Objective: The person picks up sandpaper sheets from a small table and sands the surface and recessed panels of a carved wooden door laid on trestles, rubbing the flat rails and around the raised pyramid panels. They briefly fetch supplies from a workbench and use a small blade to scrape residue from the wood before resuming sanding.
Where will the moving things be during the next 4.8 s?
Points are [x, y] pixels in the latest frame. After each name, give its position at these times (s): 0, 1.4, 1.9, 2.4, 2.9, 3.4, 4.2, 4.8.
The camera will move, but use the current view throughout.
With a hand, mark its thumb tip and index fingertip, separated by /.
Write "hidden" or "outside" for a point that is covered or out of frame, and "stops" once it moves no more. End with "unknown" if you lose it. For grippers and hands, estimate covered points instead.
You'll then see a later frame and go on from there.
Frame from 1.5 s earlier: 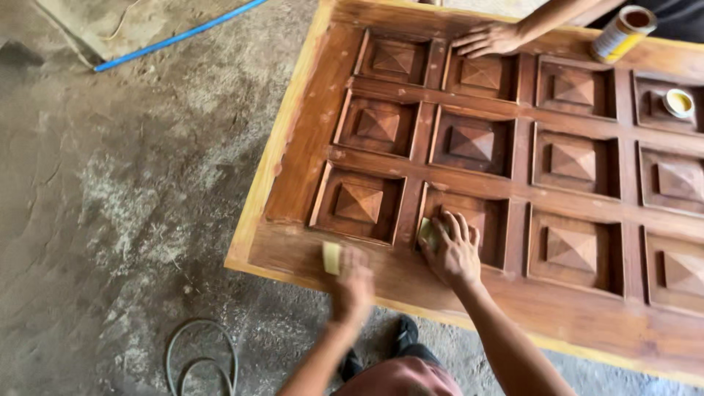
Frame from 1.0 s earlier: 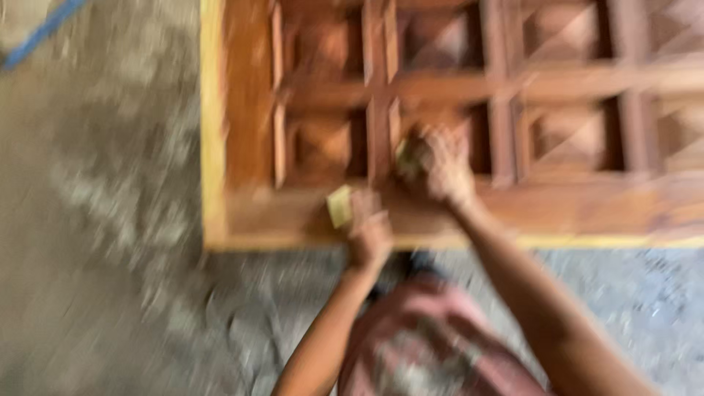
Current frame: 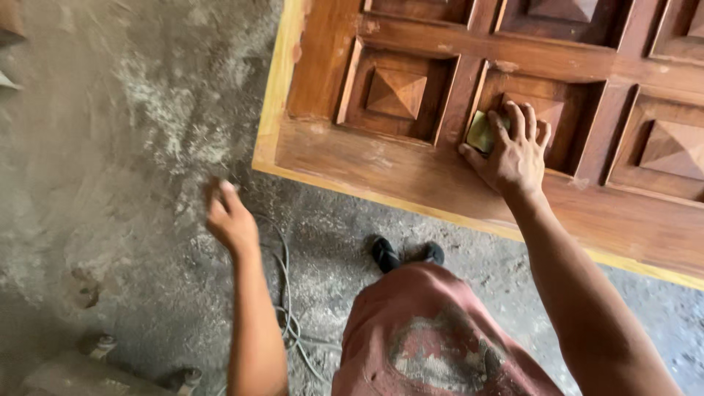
yellow sandpaper piece with dark grit side: [211, 192] [390, 205] [396, 220] [467, 324] [501, 354] [484, 376] outside outside
left hand: [226, 182]/[228, 179] [392, 197]/[384, 193] [412, 203]/[417, 191] [494, 312]/[503, 313] [524, 363]/[531, 370] [506, 393]/outside outside outside
right hand: [463, 150]/[492, 117] [537, 343]/[547, 342] [453, 359]/[451, 365] outside outside outside outside outside

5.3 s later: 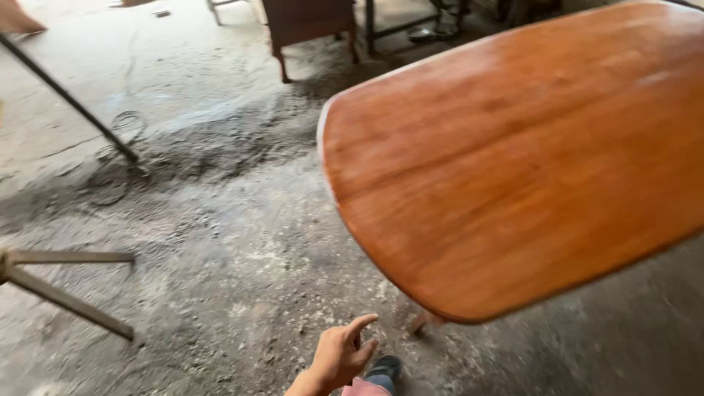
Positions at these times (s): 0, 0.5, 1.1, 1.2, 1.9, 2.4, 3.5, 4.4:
yellow sandpaper piece with dark grit side: hidden hidden [214, 134] [220, 103] [262, 15] outside hidden hidden
left hand: [375, 341]/[376, 316] [208, 249]/[204, 253] [225, 131]/[224, 128] [230, 100]/[229, 97] [272, 11]/[270, 13] outside outside outside
right hand: [454, 384]/[458, 389] [301, 253]/[307, 254] [291, 156]/[294, 157] [290, 113]/[293, 113] outside outside outside outside

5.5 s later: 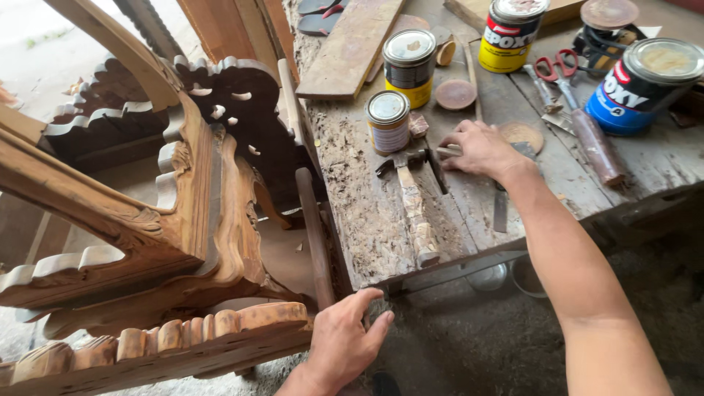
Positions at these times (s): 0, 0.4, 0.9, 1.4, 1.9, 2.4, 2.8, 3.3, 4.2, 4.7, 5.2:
yellow sandpaper piece with dark grit side: hidden [378, 285] [378, 255] [379, 230] [410, 297] outside outside outside outside outside hidden
thin pointed metal blade: [500, 207] [500, 207] [500, 207] [500, 207] [516, 219] [405, 310] outside outside outside hidden hidden
claw hammer: [412, 204] [412, 204] [407, 195] [433, 170] [433, 172] [433, 172] hidden hidden hidden hidden hidden
corrugated cardboard scrap: [449, 152] [424, 101] [492, 73] [544, 114] [544, 114] [544, 114] hidden hidden hidden hidden hidden
left hand: [389, 318]/[379, 296] [401, 281]/[384, 260] [436, 233]/[400, 229] [437, 206]/[417, 194] [429, 297]/[414, 273] [401, 317]/[395, 301] outside outside outside outside unknown
right hand: [445, 165]/[442, 144] [431, 111]/[433, 105] [474, 90]/[495, 84] [477, 216]/[501, 213] [519, 247]/[522, 239] [450, 337]/[443, 322] [299, 391]/[293, 385] outside outside outside unknown

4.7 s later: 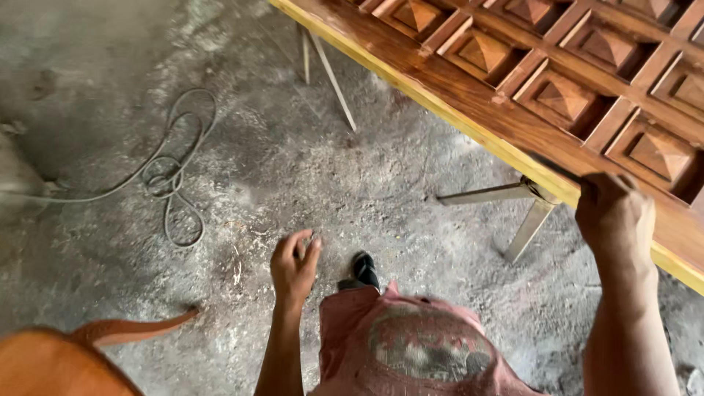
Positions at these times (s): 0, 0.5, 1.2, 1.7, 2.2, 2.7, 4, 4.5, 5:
yellow sandpaper piece with dark grit side: [307, 241] [387, 51] [390, 18] [379, 22] [362, 28] hidden [267, 9] [270, 7] [274, 10]
thin pointed metal blade: [553, 168] outside outside outside hidden hidden outside outside outside
left hand: [319, 244]/[310, 234] [423, 74]/[438, 46] [436, 36]/[430, 17] [419, 40]/[413, 22] [403, 42]/[397, 26] [338, 35]/[333, 24] [308, 1]/outside outside outside
right hand: [593, 184]/[589, 187] outside outside outside unknown

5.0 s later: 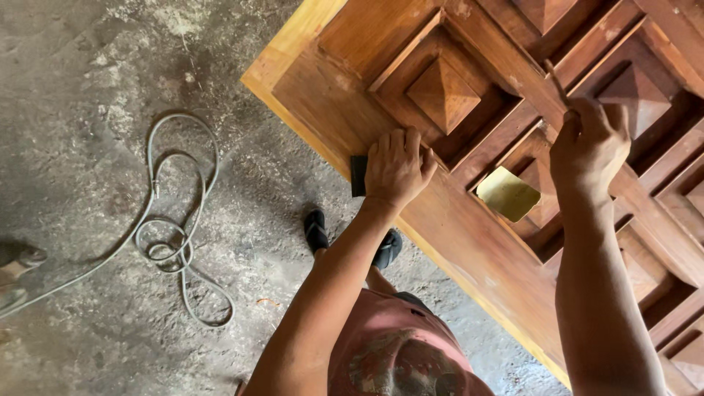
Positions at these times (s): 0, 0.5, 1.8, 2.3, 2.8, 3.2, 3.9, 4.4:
yellow sandpaper piece with dark grit side: [360, 176] [361, 176] [364, 177] [364, 177] [360, 174] [359, 171] [369, 138] [386, 160]
thin pointed metal blade: [557, 84] [530, 106] [518, 99] [517, 102] [540, 135] [560, 229] [554, 291] [571, 294]
left hand: [431, 150]/[414, 139] [430, 147]/[415, 137] [432, 148]/[416, 140] [432, 148]/[417, 140] [429, 146]/[413, 135] [430, 158]/[417, 125] [400, 128]/[416, 104] [387, 157]/[413, 141]
right hand: [578, 126]/[570, 115] [551, 128]/[539, 115] [546, 131]/[535, 115] [542, 132]/[531, 112] [557, 170]/[551, 147] [565, 261]/[571, 241] [537, 326]/[555, 312] [552, 326]/[572, 315]

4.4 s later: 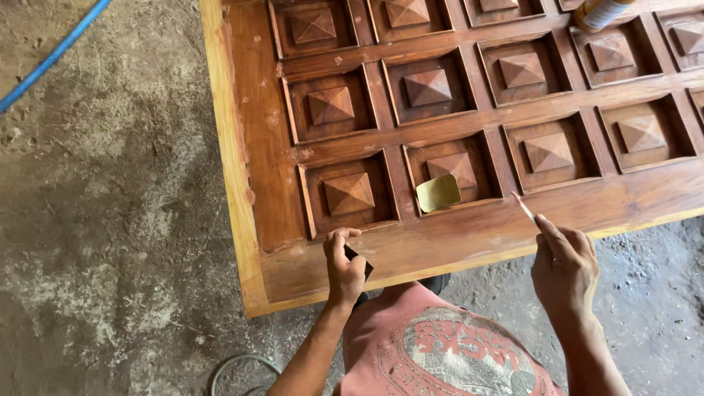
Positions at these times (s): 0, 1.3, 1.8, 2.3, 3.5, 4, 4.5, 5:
yellow sandpaper piece with dark grit side: [359, 262] [382, 221] [453, 232] [449, 234] [363, 251] [372, 261] [380, 260] [382, 260]
curled yellow sandpaper sheet: [438, 194] [438, 194] [438, 194] [438, 194] [368, 231] [361, 251] stops
thin pointed metal blade: [526, 209] [541, 182] [580, 187] [554, 214] [564, 245] [513, 228] [483, 228] [480, 225]
left hand: [357, 259]/[358, 236] [386, 221]/[385, 220] [454, 234]/[450, 209] [446, 230]/[446, 211] [369, 234]/[364, 240] [374, 253]/[368, 256] [380, 251]/[373, 251] [383, 254]/[374, 251]
right hand: [543, 235]/[541, 219] [556, 204]/[554, 190] [597, 204]/[595, 194] [574, 222]/[570, 211] [582, 262]/[580, 254] [534, 241]/[528, 230] [506, 239]/[498, 226] [503, 238]/[497, 228]

